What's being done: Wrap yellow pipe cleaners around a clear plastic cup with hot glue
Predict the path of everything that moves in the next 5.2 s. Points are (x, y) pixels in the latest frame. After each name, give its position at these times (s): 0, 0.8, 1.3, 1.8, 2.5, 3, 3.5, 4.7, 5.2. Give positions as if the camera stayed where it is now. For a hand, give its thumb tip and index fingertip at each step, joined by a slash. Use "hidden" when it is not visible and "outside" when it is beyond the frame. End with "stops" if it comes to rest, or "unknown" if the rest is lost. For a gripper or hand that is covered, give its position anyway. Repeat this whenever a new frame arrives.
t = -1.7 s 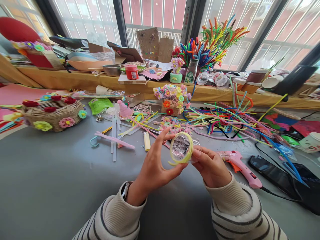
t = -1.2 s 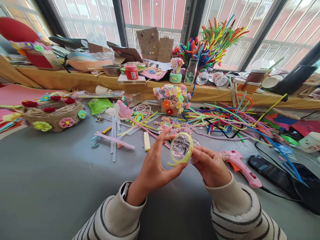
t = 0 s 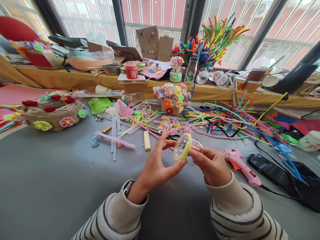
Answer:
clear plastic cup: (186, 147) (187, 147) (187, 147) (191, 156) (189, 161) (188, 153) stops
yellow pipe cleaner: (186, 151) (185, 150) (186, 149) (188, 161) (185, 166) (187, 160) (186, 159) (186, 156) (187, 154)
left hand: (184, 161)/(173, 132) (184, 159)/(173, 133) (185, 159)/(174, 134) (164, 141)/(170, 134) (186, 181)/(185, 147) (189, 169)/(181, 141) (192, 170)/(183, 143) (188, 171)/(183, 142) (188, 167)/(182, 142)
right hand: (190, 152)/(187, 149) (188, 154)/(184, 154) (189, 154)/(185, 152) (191, 164)/(187, 167) (189, 172)/(189, 174) (190, 159)/(187, 161) (189, 157)/(188, 159) (189, 155)/(188, 158) (185, 159)/(184, 156)

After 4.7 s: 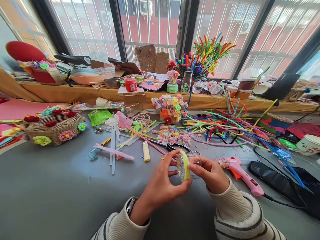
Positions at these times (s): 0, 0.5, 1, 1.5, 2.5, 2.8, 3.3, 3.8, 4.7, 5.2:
clear plastic cup: (187, 165) (188, 163) (187, 161) (188, 161) (186, 161) (185, 161) (185, 161) (184, 159) (184, 163) (183, 165)
yellow pipe cleaner: (186, 167) (187, 165) (186, 163) (181, 164) (179, 165) (179, 164) (180, 163) (183, 159) (183, 166) (183, 168)
left hand: (189, 182)/(183, 153) (188, 179)/(181, 152) (190, 182)/(176, 147) (186, 172)/(178, 154) (187, 177)/(178, 154) (187, 177)/(177, 153) (186, 176)/(175, 148) (184, 171)/(173, 146) (184, 175)/(173, 146) (183, 181)/(176, 148)
right hand: (189, 166)/(189, 169) (185, 170)/(185, 167) (187, 175)/(190, 173) (184, 180)/(189, 179) (183, 180)/(189, 180) (183, 183)/(187, 177) (184, 170)/(184, 173) (182, 166)/(181, 168) (182, 169)/(184, 173) (183, 169)/(186, 175)

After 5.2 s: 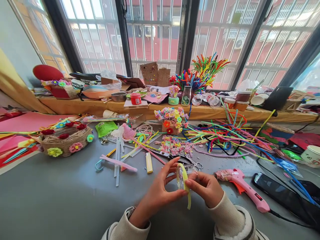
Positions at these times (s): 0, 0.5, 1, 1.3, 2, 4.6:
clear plastic cup: (186, 176) (185, 175) (185, 175) (185, 175) (185, 175) (179, 168)
yellow pipe cleaner: (186, 179) (185, 178) (186, 176) (185, 176) (182, 175) (175, 169)
left hand: (186, 193)/(179, 159) (187, 191)/(179, 161) (188, 190)/(180, 163) (189, 193)/(180, 166) (188, 192)/(181, 166) (182, 179)/(170, 160)
right hand: (185, 180)/(188, 187) (184, 182)/(188, 184) (185, 181)/(189, 184) (184, 183)/(189, 185) (182, 183)/(187, 185) (251, 216)/(200, 198)

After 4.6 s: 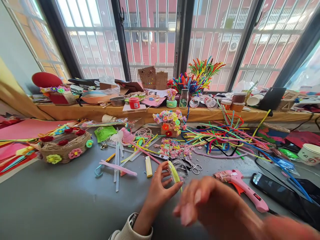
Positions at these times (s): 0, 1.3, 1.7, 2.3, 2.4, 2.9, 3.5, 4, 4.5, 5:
left hand: (181, 182)/(170, 164) (176, 174)/(166, 163) (176, 175)/(170, 166) (177, 176)/(171, 167) (177, 176)/(171, 167) (177, 175)/(171, 167) (178, 178)/(168, 164) (180, 181)/(169, 164) (183, 183)/(173, 166) (184, 186)/(173, 166)
right hand: (244, 216)/(198, 200) (175, 183)/(180, 165) (174, 187)/(178, 174) (174, 187)/(178, 177) (174, 187)/(179, 178) (173, 188)/(178, 178) (175, 185)/(179, 174) (183, 177)/(180, 172) (184, 179)/(182, 182) (182, 179)/(184, 183)

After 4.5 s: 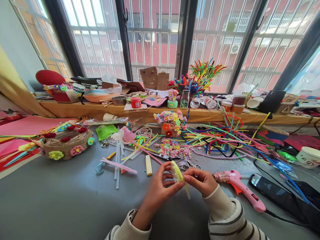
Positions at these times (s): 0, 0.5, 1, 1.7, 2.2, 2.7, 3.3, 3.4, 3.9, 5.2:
left hand: (182, 182)/(173, 165) (183, 184)/(173, 165) (184, 185)/(175, 166) (185, 190)/(175, 166) (185, 183)/(175, 166) (184, 188)/(174, 163) (182, 187)/(173, 162) (182, 186)/(173, 162) (183, 183)/(171, 161) (177, 182)/(175, 161)

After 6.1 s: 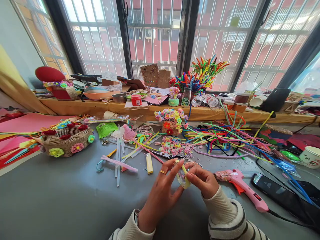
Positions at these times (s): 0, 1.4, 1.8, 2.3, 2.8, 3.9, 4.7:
clear plastic cup: (183, 175) (182, 173) (182, 172) (183, 171) (179, 168) (172, 163) (165, 160)
yellow pipe cleaner: (186, 174) (184, 172) (182, 173) (180, 173) (174, 170) (171, 169) (169, 167)
left hand: (179, 186)/(183, 162) (182, 183)/(179, 160) (184, 183)/(176, 159) (186, 187)/(175, 158) (178, 173)/(176, 164) (170, 167)/(165, 157) (163, 162)/(161, 153)
right hand: (188, 175)/(188, 182) (186, 176)/(186, 181) (185, 177)/(185, 180) (184, 176)/(184, 179) (180, 180)/(181, 182) (181, 176)/(186, 159) (183, 173)/(182, 172)

